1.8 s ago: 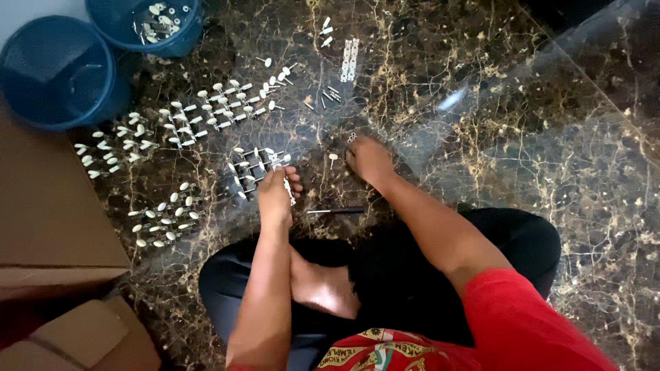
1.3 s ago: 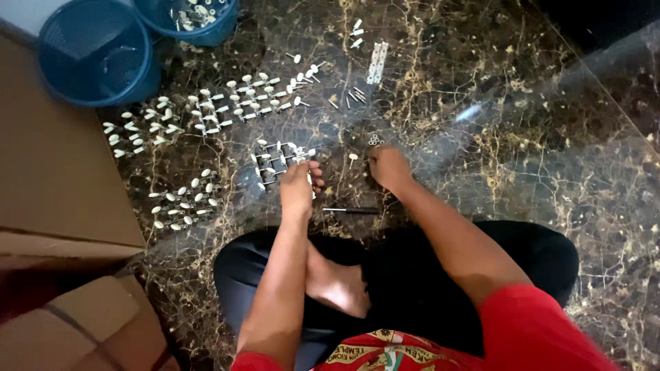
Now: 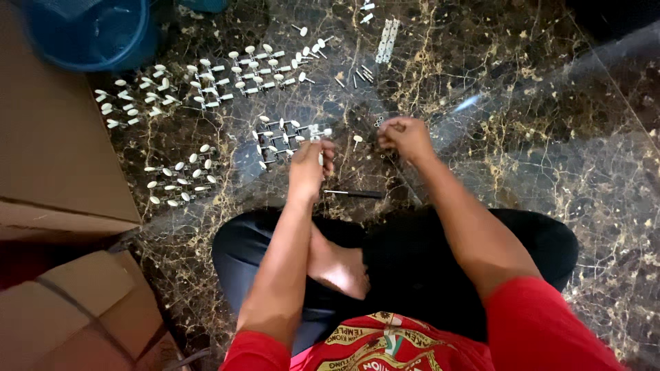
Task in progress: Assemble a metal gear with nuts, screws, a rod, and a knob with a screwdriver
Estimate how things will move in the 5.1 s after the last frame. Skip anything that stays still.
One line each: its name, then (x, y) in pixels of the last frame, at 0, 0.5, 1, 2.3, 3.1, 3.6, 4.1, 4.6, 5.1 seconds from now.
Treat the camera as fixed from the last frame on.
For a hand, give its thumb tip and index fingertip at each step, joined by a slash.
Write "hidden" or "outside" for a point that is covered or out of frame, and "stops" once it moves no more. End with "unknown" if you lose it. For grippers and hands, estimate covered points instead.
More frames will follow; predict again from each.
metal tuner plate with white knob: (319, 149) (335, 151) (344, 152) (346, 149) (342, 155) (329, 154) (328, 149) stops
left hand: (316, 143)/(331, 147) (336, 156)/(351, 161) (344, 162)/(357, 162) (344, 156)/(357, 172) (340, 155)/(355, 163) (324, 152)/(340, 158) (324, 148)/(340, 153) (327, 151)/(342, 154) (324, 144)/(343, 152)
right hand: (385, 128)/(384, 126) (347, 152)/(349, 148) (348, 153)/(346, 149) (354, 152)/(354, 135) (376, 128)/(369, 126) (383, 90)/(380, 90) (347, 81)/(351, 87) (357, 86)/(363, 82) (350, 136)/(346, 130)

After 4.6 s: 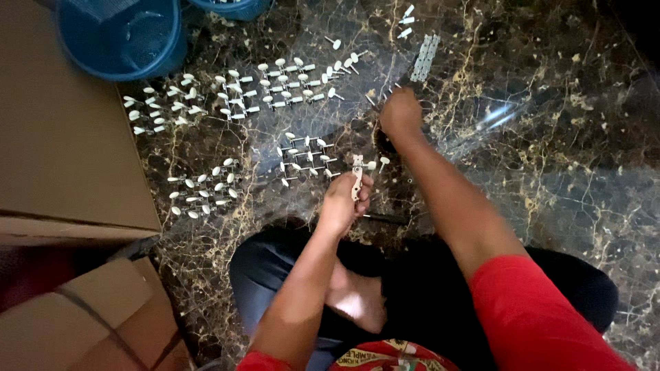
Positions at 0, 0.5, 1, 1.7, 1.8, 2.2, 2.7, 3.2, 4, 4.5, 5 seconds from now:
metal tuner plate with white knob: (357, 176) (360, 177) (363, 179) (364, 178) (364, 178) (364, 179) (367, 171) (369, 168) (371, 172) (362, 175) (353, 169)
left hand: (355, 178)/(371, 182) (353, 173)/(373, 182) (360, 175)/(378, 185) (362, 177)/(378, 186) (361, 177)/(379, 185) (360, 176)/(379, 184) (360, 179)/(371, 191) (357, 182)/(346, 167) (363, 178)/(365, 159) (362, 183)/(366, 165) (354, 179)/(362, 166)
right hand: (390, 103)/(396, 99) (380, 162)/(376, 155) (370, 170)/(370, 162) (370, 170)/(370, 164) (369, 170)/(369, 163) (376, 176)/(369, 167) (367, 173)/(367, 165) (369, 173)/(368, 167) (369, 173)/(373, 168) (395, 154)/(391, 150) (414, 162)/(415, 161)

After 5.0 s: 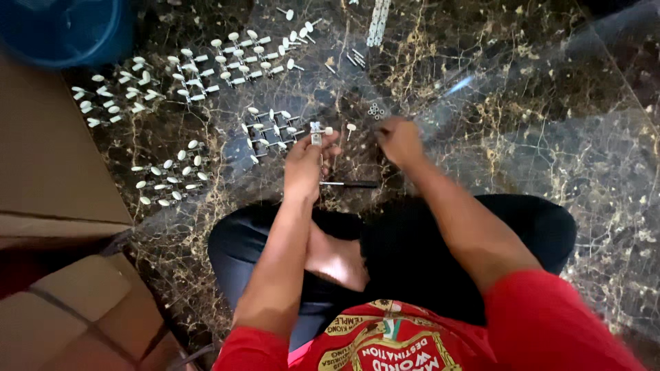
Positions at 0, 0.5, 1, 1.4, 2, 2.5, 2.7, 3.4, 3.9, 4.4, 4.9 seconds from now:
metal tuner plate with white knob: (316, 137) (319, 142) (321, 139) (324, 143) (330, 142) (324, 141) (324, 142) (328, 142) (333, 145) stops
left hand: (317, 146)/(324, 134) (319, 149)/(324, 134) (321, 147)/(323, 134) (323, 152)/(328, 139) (333, 151)/(334, 140) (323, 149)/(325, 138) (321, 152)/(323, 139) (330, 152)/(330, 141) (330, 154)/(334, 141) (338, 157)/(343, 143) (336, 155)/(340, 142)
right hand: (377, 130)/(378, 129) (370, 121)/(371, 118) (350, 134)/(346, 125) (327, 142)/(327, 142) (342, 141)/(335, 148) (352, 138)/(351, 140) (359, 138)/(360, 140) (349, 138)/(347, 132) (337, 144)/(334, 143) stops

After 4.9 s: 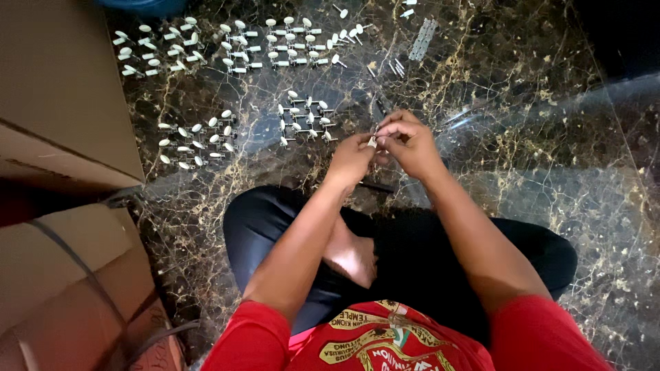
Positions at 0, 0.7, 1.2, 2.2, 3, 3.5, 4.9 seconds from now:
metal tuner plate with white knob: (372, 142) (370, 143) (369, 143) (371, 143) (369, 144) (357, 137) (360, 140)
black-handled screwdriver: (373, 187) (373, 187) (373, 187) (373, 187) (373, 187) (397, 177) (394, 141)
left hand: (374, 149)/(376, 138) (373, 148)/(375, 135) (377, 150)/(381, 140) (375, 148)/(376, 140) (378, 145)/(379, 137) (357, 142)/(363, 132) (361, 145)/(364, 132)
right hand: (378, 139)/(379, 135) (375, 144)/(376, 136) (375, 145)/(377, 135) (375, 144)/(376, 135) (383, 172)/(381, 171) (397, 183)/(403, 177) (398, 140)/(403, 128)

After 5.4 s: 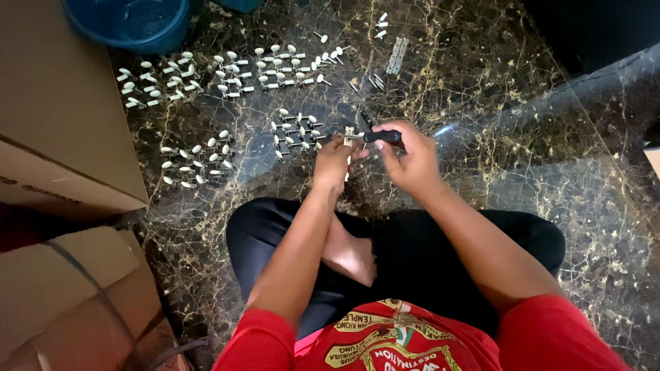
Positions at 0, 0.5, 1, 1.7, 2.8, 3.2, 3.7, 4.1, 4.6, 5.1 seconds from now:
black-handled screwdriver: (375, 136) (373, 138) (367, 126) hidden hidden hidden hidden (354, 135) (360, 143) (365, 148)
left hand: (352, 149)/(352, 139) (350, 151)/(350, 141) (352, 157)/(346, 144) (349, 153)/(351, 143) (345, 151)/(344, 142) (346, 150)/(346, 138) (344, 150)/(338, 140) (341, 154)/(341, 141) (342, 154)/(336, 139) (337, 151)/(329, 137)
right hand: (378, 138)/(382, 127) (377, 140)/(377, 123) (365, 133)/(381, 118) (350, 129)/(359, 137) (360, 145)/(353, 131) (354, 134)/(370, 127) (356, 143)/(364, 136) (350, 138)/(361, 121) (368, 141)/(371, 136) (368, 161)/(375, 168)

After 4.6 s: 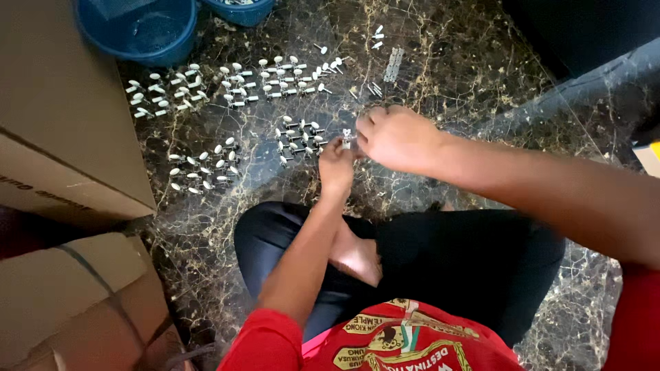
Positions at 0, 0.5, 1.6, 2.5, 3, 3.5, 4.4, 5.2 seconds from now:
metal tuner plate with white knob: (346, 142) (340, 144) (330, 134) (325, 127) (323, 122) (333, 122) (355, 121) (363, 122)
black-handled screwdriver: (364, 141) (368, 148) (376, 184) (376, 184) (376, 184) (376, 184) hidden hidden
white knob with metal shaft: hidden hidden (367, 141) (367, 141) (369, 131) (370, 118) (361, 133) (370, 134)
left hand: (345, 155)/(339, 142) (339, 153)/(331, 141) (334, 140)/(328, 123) (324, 133)/(332, 124) (327, 129)/(329, 121) (341, 135)/(325, 131) (352, 138)/(354, 136) (360, 142)/(360, 139)
right hand: (371, 140)/(373, 135) (371, 160)/(377, 167) (374, 99)/(375, 102) (342, 62)/(336, 57) (368, 146)/(365, 143) (373, 118)/(367, 116) (359, 135)/(362, 131) (364, 135)/(367, 130)

